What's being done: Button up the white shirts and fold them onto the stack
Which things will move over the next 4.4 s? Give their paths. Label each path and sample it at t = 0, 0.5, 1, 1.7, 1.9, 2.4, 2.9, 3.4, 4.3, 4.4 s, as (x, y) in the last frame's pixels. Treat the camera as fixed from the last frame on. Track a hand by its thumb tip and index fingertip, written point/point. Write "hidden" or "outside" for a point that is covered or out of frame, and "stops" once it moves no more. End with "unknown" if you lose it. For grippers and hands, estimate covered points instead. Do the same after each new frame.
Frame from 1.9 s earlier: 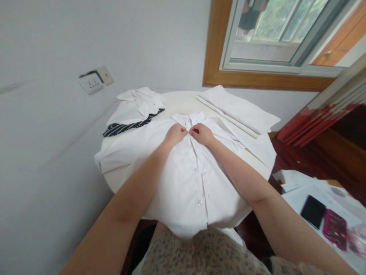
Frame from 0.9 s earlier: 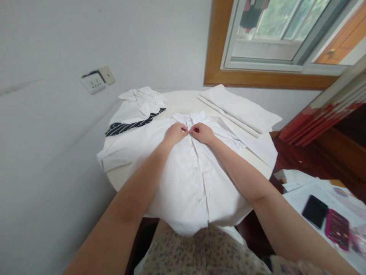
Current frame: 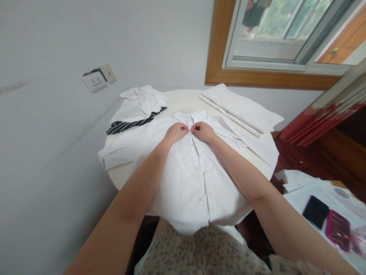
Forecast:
left hand: (188, 131)/(189, 131) (188, 131)/(188, 130) (188, 131)/(188, 131) (188, 129)/(188, 128) (184, 127)/(185, 126) (183, 127)/(181, 121) (183, 122)/(180, 117) (189, 113)/(187, 110) (194, 124)/(193, 120) (196, 132)/(194, 126)
right hand: (192, 131)/(192, 132) (192, 131)/(191, 132) (191, 129)/(192, 131) (192, 127)/(192, 130) (196, 124)/(195, 127) (196, 128)/(201, 121) (195, 126)/(198, 119) (191, 138)/(196, 135) (205, 128)/(202, 128) (203, 129)/(202, 126)

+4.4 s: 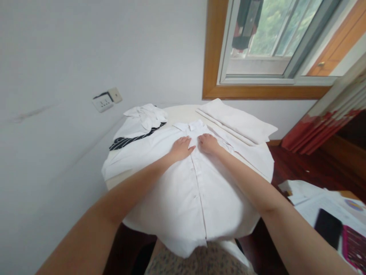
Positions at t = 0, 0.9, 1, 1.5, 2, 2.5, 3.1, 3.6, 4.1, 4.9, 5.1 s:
left hand: (193, 144)/(192, 138) (196, 154)/(191, 141) (196, 154)/(191, 142) (188, 149)/(190, 148) (188, 151)/(188, 150) (189, 152)/(189, 151) (191, 151)/(189, 151) (191, 150)/(191, 152) (189, 148)/(189, 151) stops
right hand: (201, 141)/(199, 138) (207, 136)/(206, 129) (199, 140)/(197, 136) (193, 148)/(194, 151) (190, 158)/(193, 151) (193, 157)/(194, 152) (197, 151)/(196, 153) (196, 149)/(197, 151) (194, 151)/(193, 152) stops

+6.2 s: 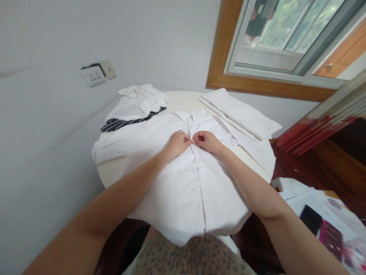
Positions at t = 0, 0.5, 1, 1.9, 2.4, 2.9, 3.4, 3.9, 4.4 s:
white button-up shirt: (192, 172) (192, 172) (192, 172) (194, 169) (193, 170) (190, 166) stops
left hand: (190, 140)/(190, 141) (190, 139)/(190, 142) (182, 133)/(183, 131) (178, 127)/(177, 123) (188, 154)/(187, 141) (182, 133)/(181, 124) (179, 128)/(179, 122) (187, 141)/(184, 131) (184, 153)/(187, 143)
right hand: (193, 142)/(193, 142) (193, 138)/(194, 142) (200, 130)/(199, 134) (209, 137)/(210, 131) (200, 159)/(201, 145) unknown

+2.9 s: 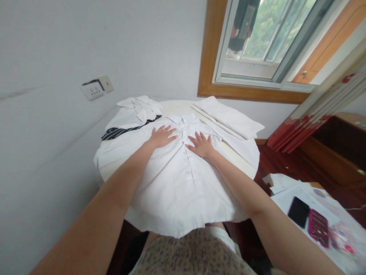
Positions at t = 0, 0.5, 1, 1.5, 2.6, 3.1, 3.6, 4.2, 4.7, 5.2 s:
left hand: (177, 137)/(176, 130) (174, 133)/(174, 129) (182, 145)/(179, 136) (180, 155)/(182, 147) (187, 157)/(186, 158) (188, 160)/(187, 160) (188, 159)/(187, 158) (189, 156)/(187, 161) stops

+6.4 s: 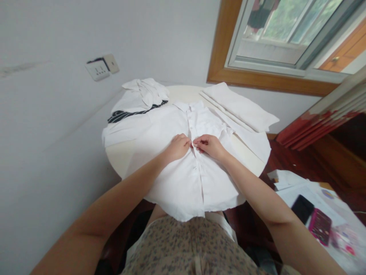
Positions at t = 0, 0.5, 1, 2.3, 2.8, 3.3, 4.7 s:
left hand: (189, 142)/(190, 147) (190, 143)/(190, 149) (192, 144)/(191, 148) (182, 151)/(186, 143) (189, 170)/(194, 162) (194, 171)/(196, 171) (195, 170)/(193, 173)
right hand: (194, 145)/(193, 145) (194, 146)/(194, 147) (195, 143)/(197, 148) (209, 143)/(210, 136) (206, 168)/(198, 158) (203, 174)/(203, 171) (204, 172)/(202, 172)

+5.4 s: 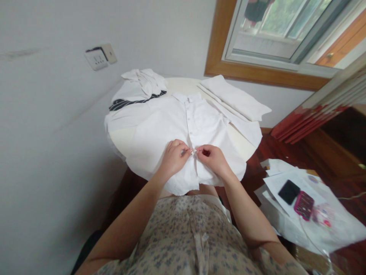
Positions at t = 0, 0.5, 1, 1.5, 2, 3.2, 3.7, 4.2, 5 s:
white button-up shirt: (190, 140) (190, 140) (190, 140) (189, 140) (189, 140) (189, 139) (190, 141) (190, 148) (188, 142)
left hand: (190, 150)/(189, 153) (190, 150)/(190, 153) (189, 150)/(189, 153) (189, 149)/(189, 153) (188, 152)/(189, 153) (186, 153)/(186, 155) (192, 173)/(191, 174) (207, 181)/(201, 187) (175, 124)/(177, 118)
right hand: (197, 154)/(195, 154) (198, 154)/(193, 153) (195, 154)/(191, 154) (194, 154)/(191, 153) (195, 152)/(193, 154) (197, 167)/(198, 164) (199, 164)/(201, 168) (202, 165)/(202, 168) (202, 125)/(198, 117)

